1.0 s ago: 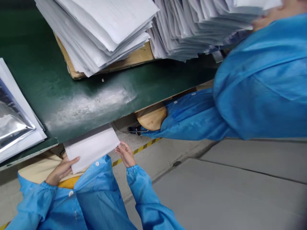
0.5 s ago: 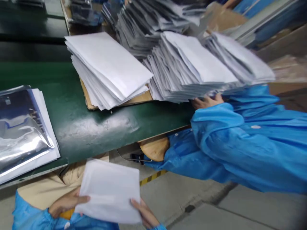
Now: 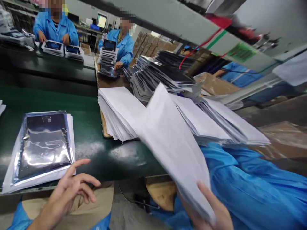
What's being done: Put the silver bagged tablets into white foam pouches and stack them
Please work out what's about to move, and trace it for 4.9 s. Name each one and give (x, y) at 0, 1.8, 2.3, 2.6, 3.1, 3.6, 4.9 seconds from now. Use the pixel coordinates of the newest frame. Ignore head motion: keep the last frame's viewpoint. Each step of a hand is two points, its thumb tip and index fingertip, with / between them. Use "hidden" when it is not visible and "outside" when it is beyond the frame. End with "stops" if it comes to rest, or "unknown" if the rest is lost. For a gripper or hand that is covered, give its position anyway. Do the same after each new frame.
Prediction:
white foam pouch: (175, 147) outside (51, 133) (53, 140) (50, 145) (41, 152) (48, 166)
silver bagged tablet: hidden hidden hidden hidden (84, 176) (76, 177) (83, 180)
left hand: (77, 180)/(88, 162) outside (62, 144)/(56, 151) (55, 146)/(50, 149) (31, 189)/(27, 186) (25, 204)/(28, 206) (9, 223)/(27, 210)

